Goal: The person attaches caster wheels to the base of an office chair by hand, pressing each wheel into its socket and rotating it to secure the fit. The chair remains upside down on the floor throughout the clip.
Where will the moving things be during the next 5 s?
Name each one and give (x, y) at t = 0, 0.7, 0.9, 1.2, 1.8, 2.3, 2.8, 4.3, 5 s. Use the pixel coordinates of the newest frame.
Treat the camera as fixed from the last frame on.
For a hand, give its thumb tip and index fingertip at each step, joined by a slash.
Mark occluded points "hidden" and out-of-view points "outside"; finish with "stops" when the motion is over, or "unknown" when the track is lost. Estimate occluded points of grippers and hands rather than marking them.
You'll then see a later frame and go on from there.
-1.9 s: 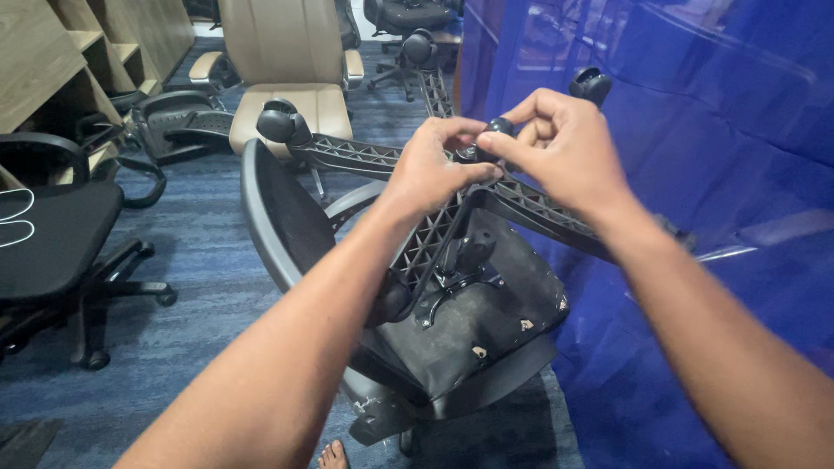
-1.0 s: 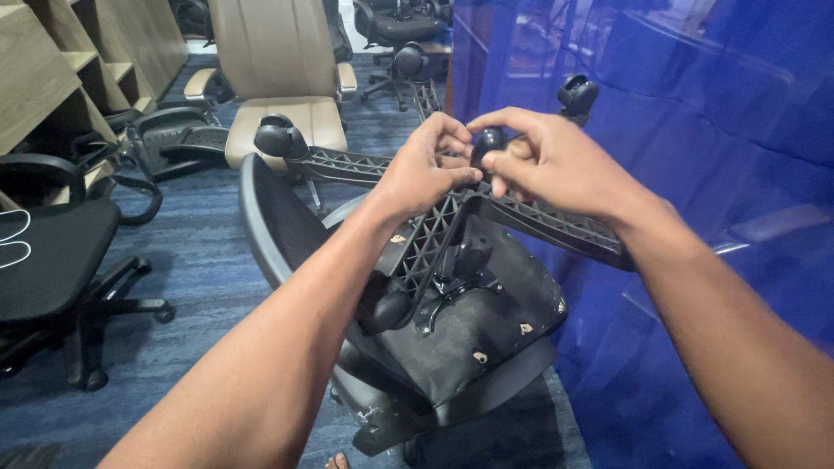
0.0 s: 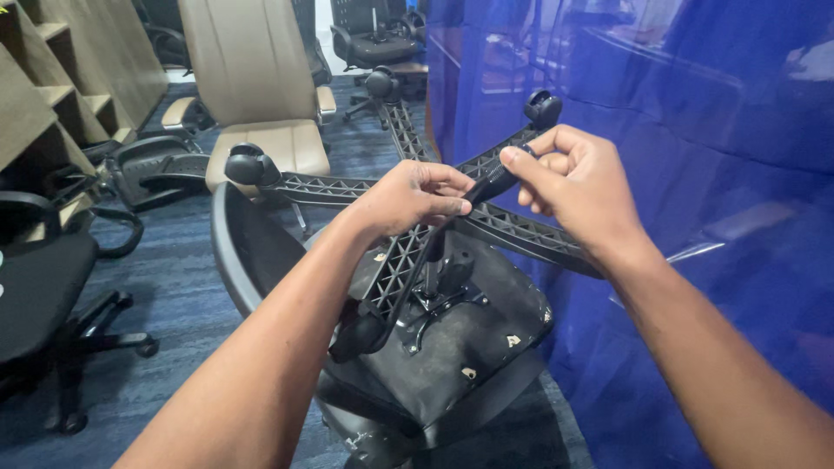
black-handled screwdriver: (493, 181) (482, 211) (489, 214) (479, 221) (484, 221) (481, 226) (474, 221) (479, 230) (482, 231)
left hand: (467, 209)/(477, 195) (469, 238)/(466, 213) (463, 241)/(468, 225) (466, 253)/(450, 221) (477, 256)/(461, 216) (472, 255)/(463, 220) (464, 258)/(453, 219) (455, 258)/(444, 224) (462, 251)/(447, 228)
right hand: (510, 153)/(517, 163) (494, 187)/(517, 217) (484, 222)/(493, 205) (483, 208)/(507, 246) (492, 205)/(512, 238) (490, 227)/(502, 242) (483, 222)/(501, 244) (477, 250)/(493, 234) (493, 251)/(486, 218)

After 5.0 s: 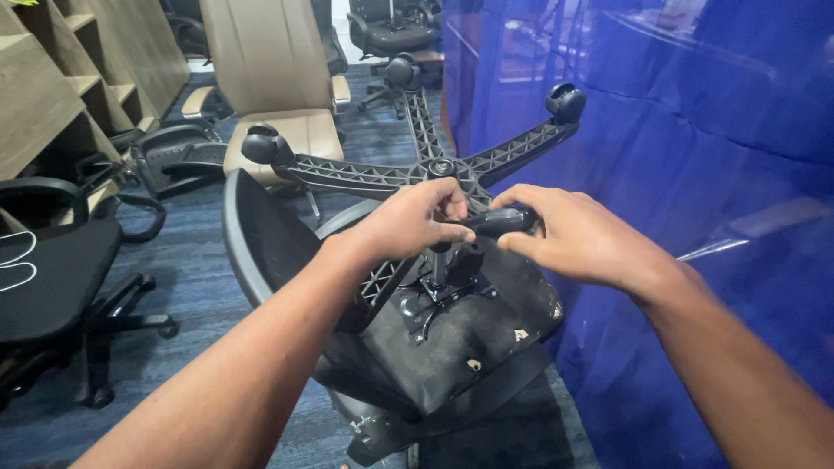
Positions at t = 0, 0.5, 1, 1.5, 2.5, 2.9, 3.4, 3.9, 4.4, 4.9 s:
black-handled screwdriver: (493, 223) (494, 222) (481, 232) (472, 238) (460, 232) (468, 226) (469, 222) (472, 211) (472, 204) (468, 204)
black five-legged chair base with casters: (440, 176) (447, 176) (450, 173) (451, 172) (454, 173) stops
left hand: (472, 243)/(458, 220) (469, 245)/(462, 215) (471, 253)/(467, 222) (466, 259)/(465, 229) (459, 252)/(450, 221) (455, 244)/(442, 216) (455, 236)/(438, 211) (458, 230)/(437, 203) (460, 225)/(443, 201) (467, 224)/(449, 198)
right hand: (502, 243)/(496, 210) (493, 235)/(501, 213) (490, 225)/(503, 244) (484, 222)/(488, 267) (477, 228)/(483, 251) (475, 245)/(481, 218) (472, 237)/(488, 216) (476, 224)/(488, 203) (481, 197)/(492, 218) (483, 190)/(490, 215)

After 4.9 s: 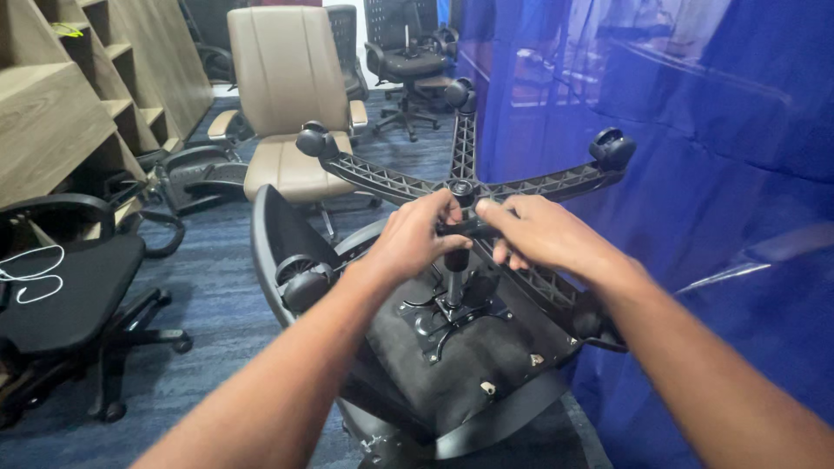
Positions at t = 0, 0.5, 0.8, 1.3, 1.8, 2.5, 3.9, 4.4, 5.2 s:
black-handled screwdriver: (469, 225) (475, 226) (479, 215) (485, 215) (469, 249) (470, 223) (455, 244) (464, 243) (466, 238)
left hand: (468, 245)/(451, 219) (467, 248)/(455, 217) (465, 245)/(456, 216) (471, 238)/(464, 213) (459, 263)/(463, 238) (461, 242)/(459, 214) (451, 259)/(449, 231) stops
right hand: (483, 212)/(491, 236) (487, 212)/(500, 246) (492, 212)/(503, 216) (501, 222)/(501, 215) (478, 247)/(487, 229) (481, 235)/(486, 209) (468, 235)/(473, 265) (470, 228)/(480, 257) (479, 246)/(486, 234)

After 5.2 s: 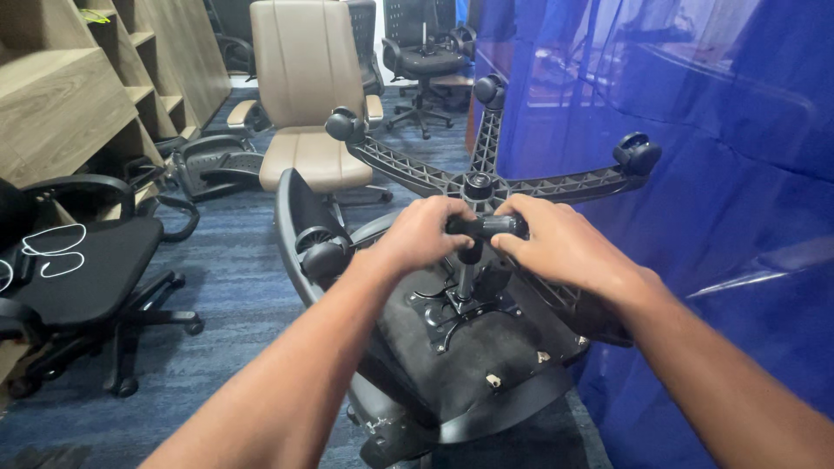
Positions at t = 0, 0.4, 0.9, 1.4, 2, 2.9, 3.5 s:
right hand: (497, 235)/(503, 224) (484, 247)/(500, 229) (480, 225)/(493, 238) (486, 217)/(493, 232) (497, 220)/(507, 235) (507, 215)/(514, 242) (503, 214)/(506, 253)

